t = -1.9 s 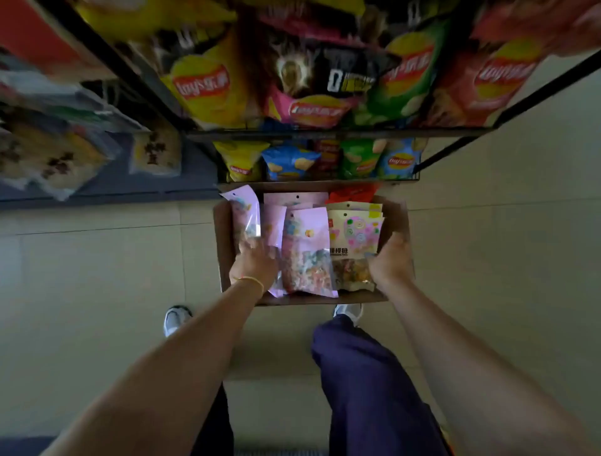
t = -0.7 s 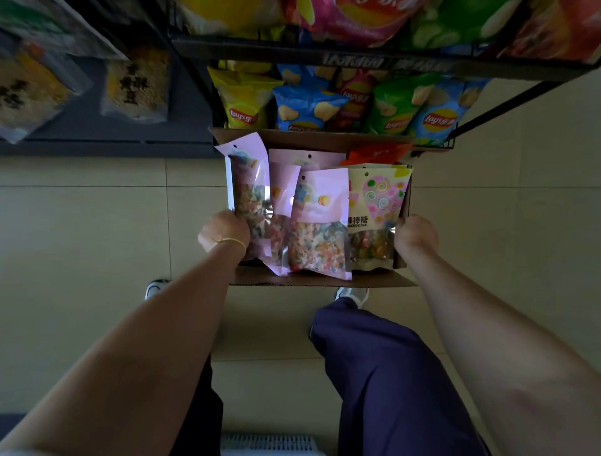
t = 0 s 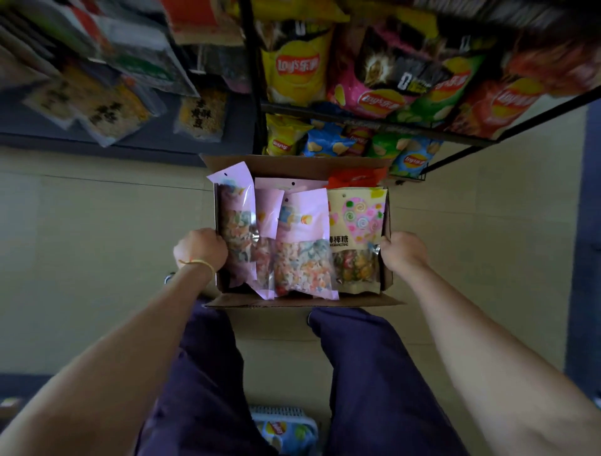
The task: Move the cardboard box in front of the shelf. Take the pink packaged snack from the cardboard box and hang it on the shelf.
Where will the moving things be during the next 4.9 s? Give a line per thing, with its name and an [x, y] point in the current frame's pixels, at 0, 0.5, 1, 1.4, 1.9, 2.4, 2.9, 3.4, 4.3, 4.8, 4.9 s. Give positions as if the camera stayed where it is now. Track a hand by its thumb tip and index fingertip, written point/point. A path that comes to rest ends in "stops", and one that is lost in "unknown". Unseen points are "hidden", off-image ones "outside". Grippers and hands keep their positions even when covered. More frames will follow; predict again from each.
cardboard box: [303, 234] [174, 180] outside outside outside outside outside hidden hidden hidden hidden
left hand: [214, 236]/[211, 242] outside outside outside unknown
right hand: [387, 234]/[391, 251] [200, 218]/[211, 278] outside outside unknown

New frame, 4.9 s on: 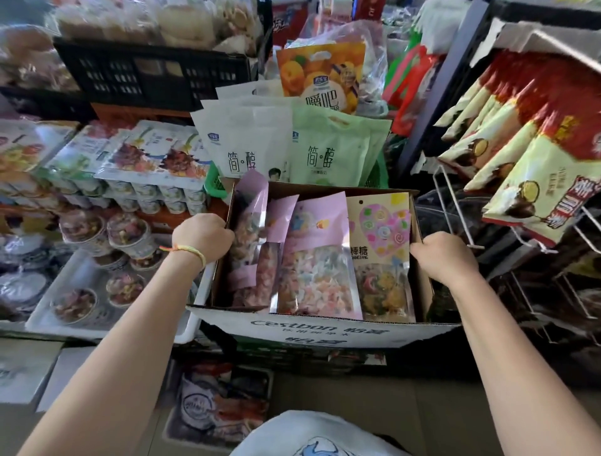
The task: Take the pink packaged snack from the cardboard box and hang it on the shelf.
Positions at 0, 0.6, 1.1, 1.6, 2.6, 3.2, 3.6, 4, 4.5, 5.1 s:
cardboard box: [319, 267] [315, 275] [316, 276] [317, 271] [325, 282] stops
pink candy bag: [316, 256] [316, 256] [316, 256] [316, 256] [419, 239] outside outside outside outside outside
left hand: [224, 234]/[219, 244] [211, 244]/[206, 252] [216, 231]/[209, 232] [212, 227]/[208, 207] [389, 225]/[373, 204] outside outside outside outside outside
right hand: [416, 248]/[431, 259] [421, 260]/[432, 278] [419, 241]/[424, 259] [423, 233]/[436, 228] [451, 218]/[456, 222] outside outside outside outside outside

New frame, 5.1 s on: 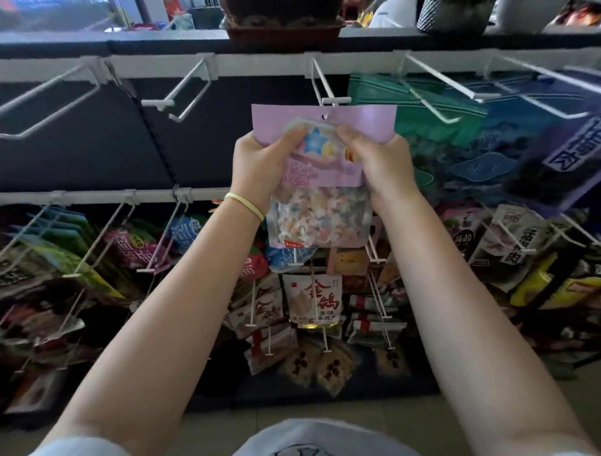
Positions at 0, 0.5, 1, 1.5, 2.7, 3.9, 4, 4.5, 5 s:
pink candy bag: [322, 176] [321, 156] [313, 141] [318, 141] stops
left hand: [302, 131]/[299, 137] [289, 172]/[286, 165] [288, 154]/[275, 147] [188, 244]/[200, 238] outside outside outside outside outside
right hand: [334, 124]/[348, 138] [321, 179]/[342, 135] [326, 170]/[338, 129] [217, 247]/[210, 246] outside outside outside outside outside

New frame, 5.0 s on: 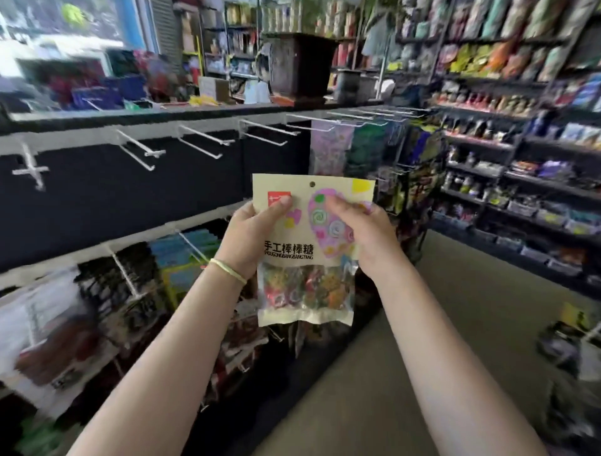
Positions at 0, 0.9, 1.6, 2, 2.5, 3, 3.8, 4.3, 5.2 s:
yellow lollipop bag: [309, 249] [346, 157] [318, 152] [308, 152] [295, 150] stops
left hand: [294, 201]/[293, 203] [326, 139]/[332, 141] [299, 159]/[296, 157] [289, 157]/[283, 157] [303, 202]/[307, 204] [88, 366]/[106, 364] outside outside outside
right hand: [328, 201]/[327, 205] [338, 133]/[334, 137] [324, 148]/[326, 146] [316, 146]/[318, 147] [314, 194]/[313, 197] [146, 320]/[144, 327] outside outside outside

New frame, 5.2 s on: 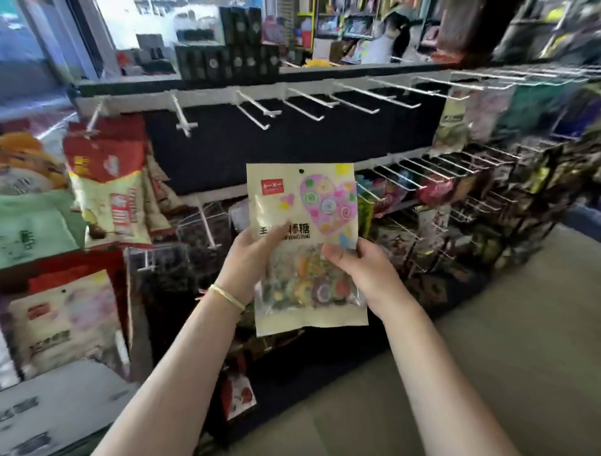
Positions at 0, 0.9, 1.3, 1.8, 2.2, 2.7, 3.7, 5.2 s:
yellow lollipop bag: [307, 248] [449, 162] [476, 147] [505, 123] [498, 126] [503, 124] [461, 119] hidden
left hand: [288, 224]/[292, 222] [433, 152]/[432, 147] [463, 142]/[463, 132] [492, 123]/[488, 113] [488, 125]/[482, 116] [490, 123]/[490, 112] [448, 135]/[444, 132] outside
right hand: [323, 243]/[322, 237] [468, 143]/[485, 129] [471, 133]/[492, 118] [506, 112]/[520, 95] [500, 117]/[510, 97] [504, 115]/[514, 96] [474, 133]/[477, 119] [25, 315]/[13, 321]

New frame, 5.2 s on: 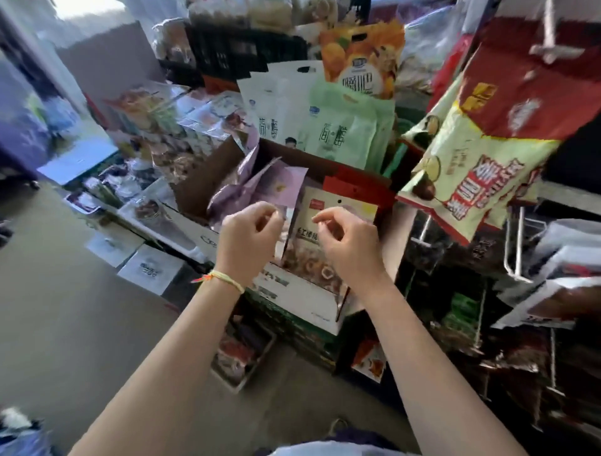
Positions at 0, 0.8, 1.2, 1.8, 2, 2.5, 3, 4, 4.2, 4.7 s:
pink candy bag: [280, 202] [250, 190] [273, 162] hidden hidden hidden hidden hidden hidden hidden
left hand: [276, 215]/[279, 224] [248, 179]/[261, 175] [279, 151]/[281, 144] unknown
right hand: [321, 224]/[312, 222] [259, 186]/[261, 199] [299, 155]/[304, 160] unknown

